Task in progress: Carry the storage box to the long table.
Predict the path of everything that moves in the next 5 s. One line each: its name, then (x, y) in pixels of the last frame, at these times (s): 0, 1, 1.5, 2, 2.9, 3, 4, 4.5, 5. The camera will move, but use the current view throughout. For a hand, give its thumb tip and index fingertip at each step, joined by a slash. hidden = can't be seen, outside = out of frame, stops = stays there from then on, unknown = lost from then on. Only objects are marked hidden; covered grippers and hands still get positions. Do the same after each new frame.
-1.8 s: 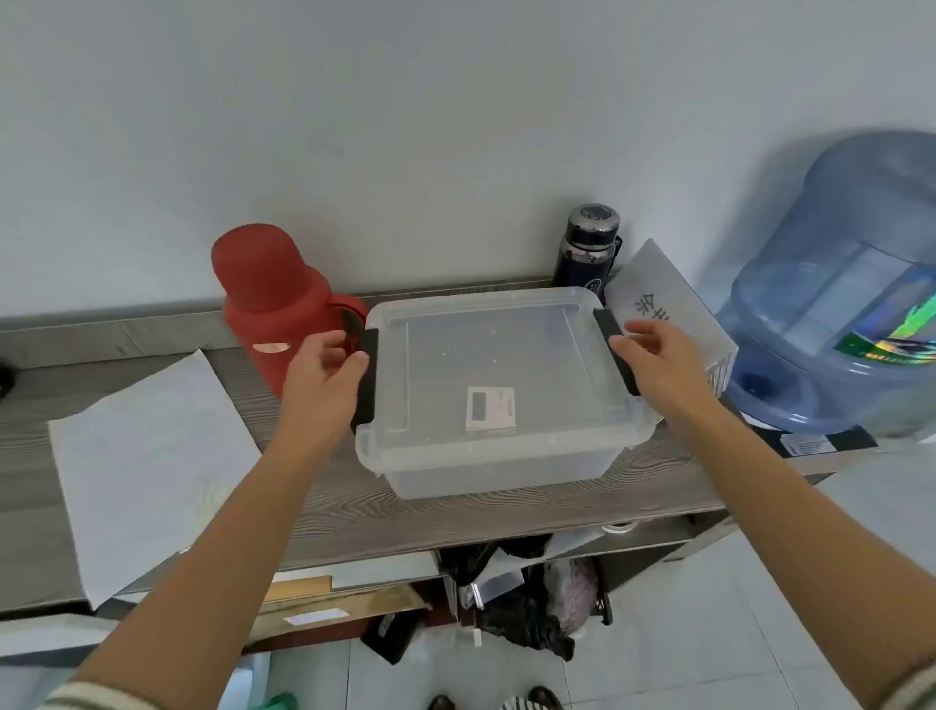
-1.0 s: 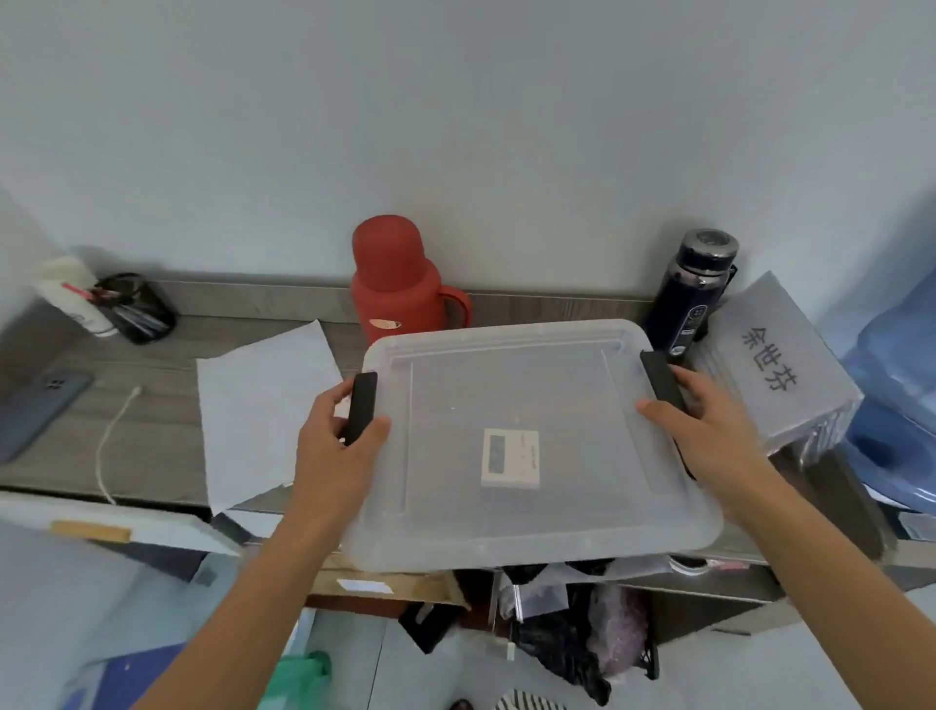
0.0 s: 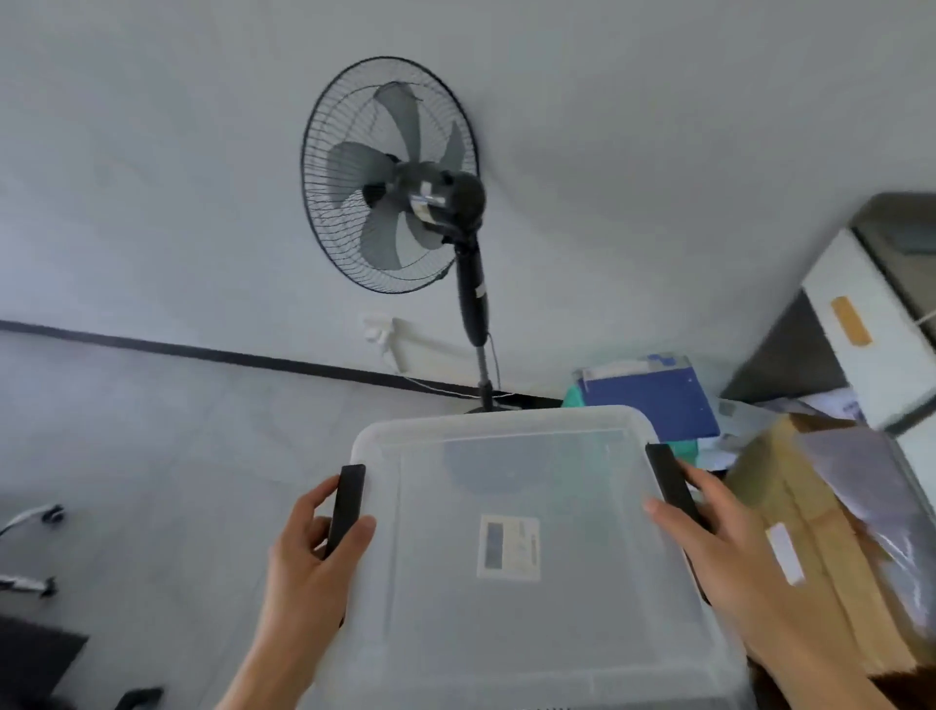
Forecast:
transparent storage box with black latches: (519, 571) (103, 371) outside outside outside outside outside outside outside
transparent plastic lid: (519, 553) (97, 366) outside outside outside outside outside outside outside
small white label with digital display: (509, 547) (90, 372) outside outside outside outside outside outside outside
left hand: (372, 521)/(361, 478) outside outside outside outside outside outside outside outside
right hand: (645, 501)/(650, 461) (128, 295)/(124, 282) outside outside outside outside outside outside outside

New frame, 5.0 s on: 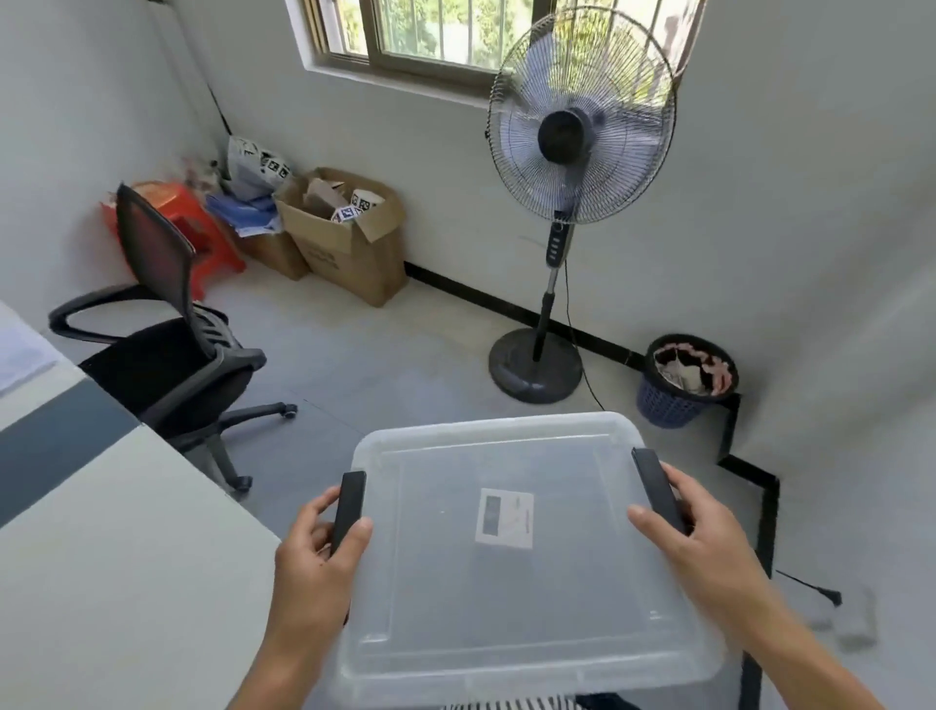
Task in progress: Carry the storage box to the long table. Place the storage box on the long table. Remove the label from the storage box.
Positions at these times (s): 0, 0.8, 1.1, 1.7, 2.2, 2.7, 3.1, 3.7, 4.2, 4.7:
transparent storage box with black latches: (515, 556) (342, 306) (246, 322) (73, 393) (47, 486) (57, 530) stops
transparent plastic lid: (515, 542) (336, 299) (238, 316) (58, 392) (26, 491) (33, 539) (30, 538) (28, 533) outside outside
small white label with digital display: (505, 518) (329, 311) (237, 336) (56, 427) (25, 540) (28, 580) stops
left hand: (369, 524)/(356, 486) (259, 330)/(224, 321) (155, 362)/(115, 365) outside (24, 546)/outside (48, 603)/(2, 672) (64, 608)/(21, 674) (59, 608)/(28, 678) outside (16, 651)/(22, 672)
right hand: (627, 511)/(637, 466) (370, 237)/(365, 225) (263, 254)/(253, 245) (43, 325)/(10, 328) outside outside outside outside outside outside

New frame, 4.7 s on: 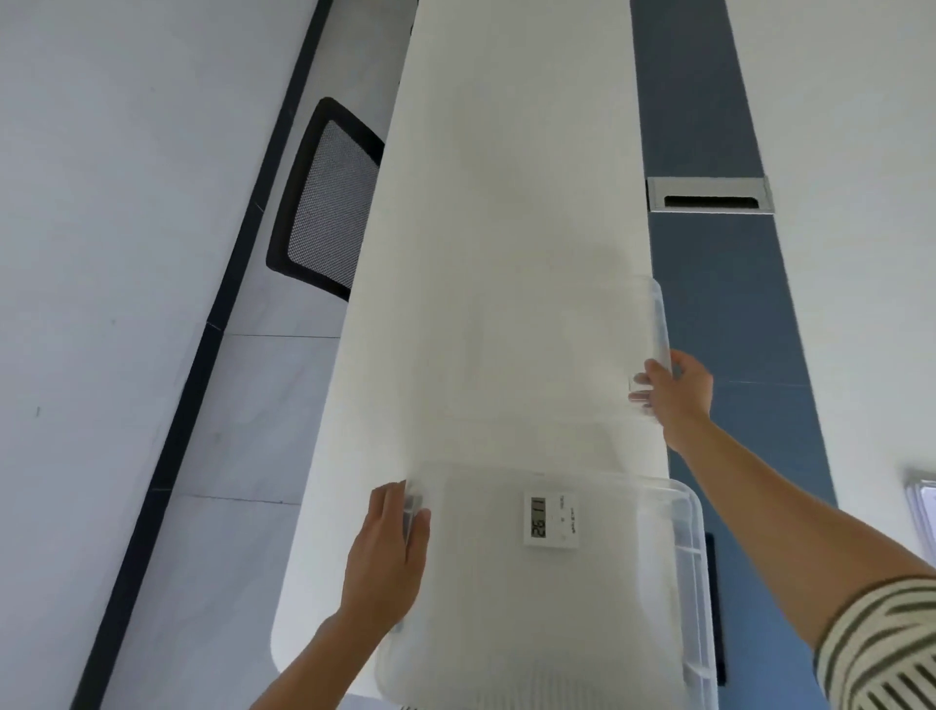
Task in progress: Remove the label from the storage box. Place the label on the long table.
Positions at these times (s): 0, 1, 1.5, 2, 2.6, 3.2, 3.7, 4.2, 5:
transparent plastic lid: (538, 348) (554, 367) stops
small white label with digital display: (550, 518) (545, 527) (571, 562) (566, 633) (568, 676) (618, 658) (826, 537) (794, 433) (797, 395)
left hand: (420, 508)/(415, 495) (417, 509)/(413, 507) (435, 524)/(418, 468) outside/(557, 598) outside/(558, 672) (559, 672)/(567, 684) (599, 511)/(600, 484) (605, 484)/(582, 473) (603, 483)/(584, 474)
right hand: (651, 367)/(653, 360) (555, 556)/(548, 496) (568, 554)/(548, 558) (593, 694)/(531, 605) outside/(529, 657) outside/(592, 608) (867, 533)/(841, 548) (827, 430)/(808, 451) (795, 406)/(844, 383)

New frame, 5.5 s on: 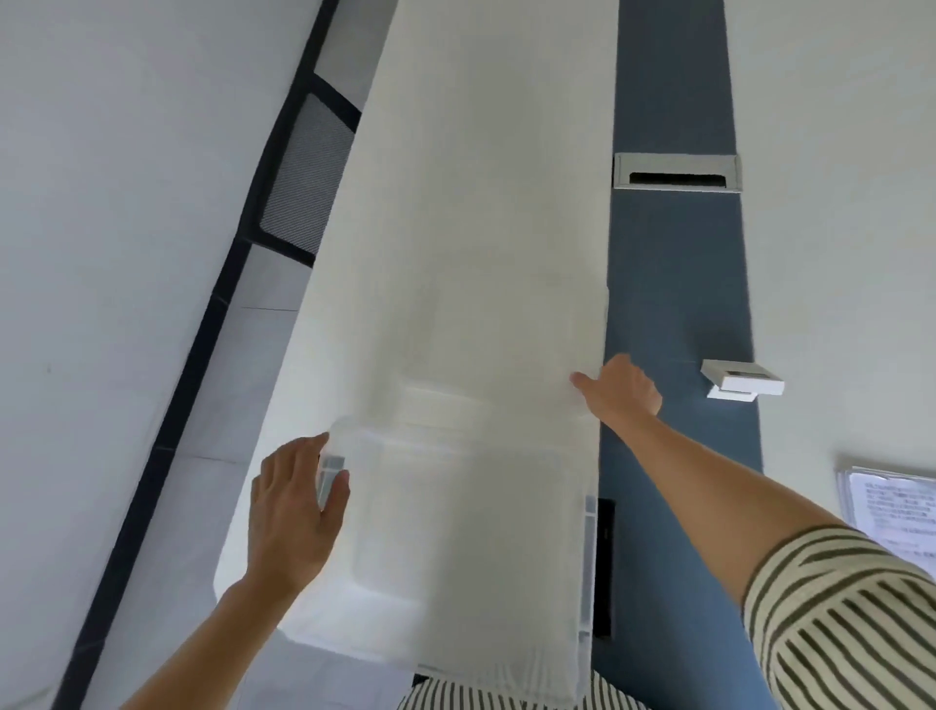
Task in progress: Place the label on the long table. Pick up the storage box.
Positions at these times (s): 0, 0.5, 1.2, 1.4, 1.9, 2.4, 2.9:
transparent storage box with black latches: (453, 549) (453, 549) (453, 549) (453, 549) (450, 568) (437, 572) (425, 577)
transparent plastic lid: (500, 337) (477, 357) (438, 541) (444, 556) (459, 549) (446, 552) (436, 555)
left hand: (343, 473)/(326, 442) (320, 523)/(320, 524) (289, 531)/(296, 508) (302, 561)/(298, 530) (317, 536)/(317, 523) (314, 525)/(310, 538) (311, 528)/(309, 528)
right hand: (580, 374)/(609, 384) (596, 368)/(599, 379) (568, 585)/(583, 564) (573, 605)/(594, 590) (559, 579)/(612, 544) (555, 578)/(584, 602) (547, 581)/(584, 593)

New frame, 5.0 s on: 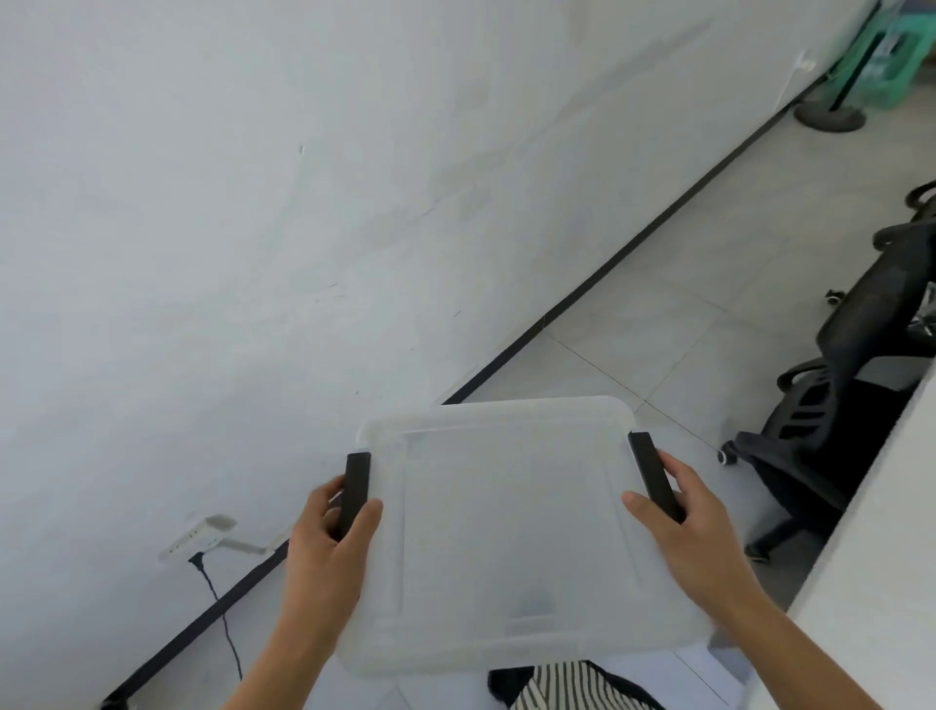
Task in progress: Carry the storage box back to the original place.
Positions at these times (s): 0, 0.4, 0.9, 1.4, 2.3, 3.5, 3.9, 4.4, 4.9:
transparent storage box with black latches: (512, 536) (572, 318) (671, 156) (772, 78) outside outside outside outside outside
transparent plastic lid: (512, 521) (573, 309) (675, 151) (776, 74) outside outside outside outside outside
left hand: (378, 501)/(364, 475) (477, 280)/(469, 268) (609, 115)/(606, 111) (720, 48)/(714, 47) outside outside outside outside outside
right hand: (626, 493)/(643, 451) (667, 307)/(683, 286) (749, 165)/(777, 154) (840, 82)/(863, 78) outside outside outside outside outside

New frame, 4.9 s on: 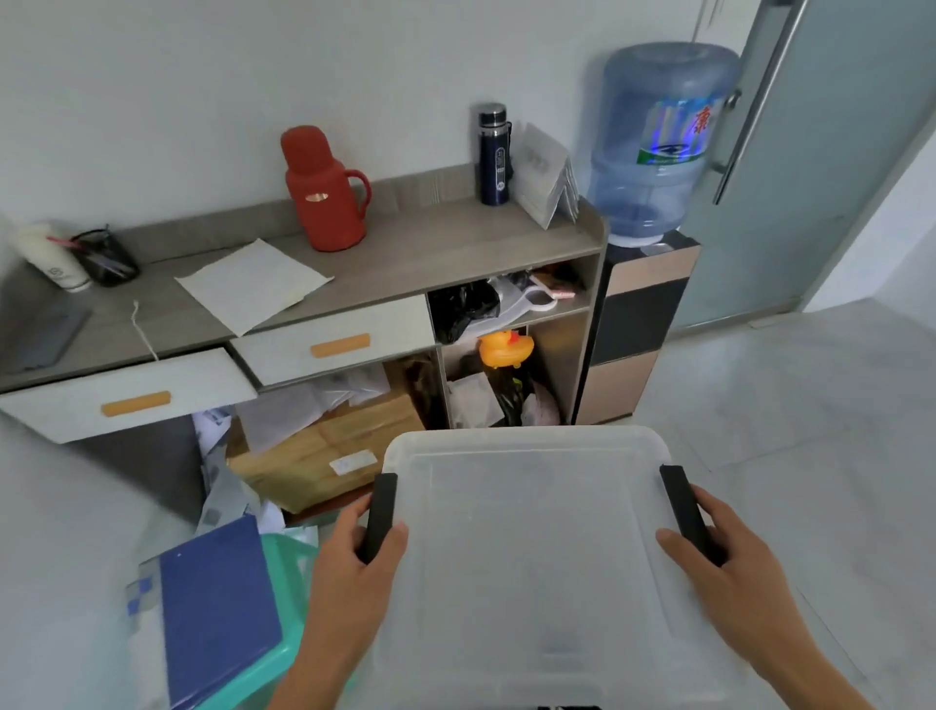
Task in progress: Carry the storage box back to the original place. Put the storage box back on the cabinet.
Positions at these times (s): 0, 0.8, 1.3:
transparent storage box with black latches: (541, 571) (448, 226) (437, 205)
transparent plastic lid: (541, 556) (448, 218) (437, 195)
left hand: (402, 517)/(385, 490) (367, 218)/(357, 203) (377, 196)/(361, 186)
right hand: (660, 533)/(671, 484) (516, 192)/(528, 174) (491, 169)/(503, 161)

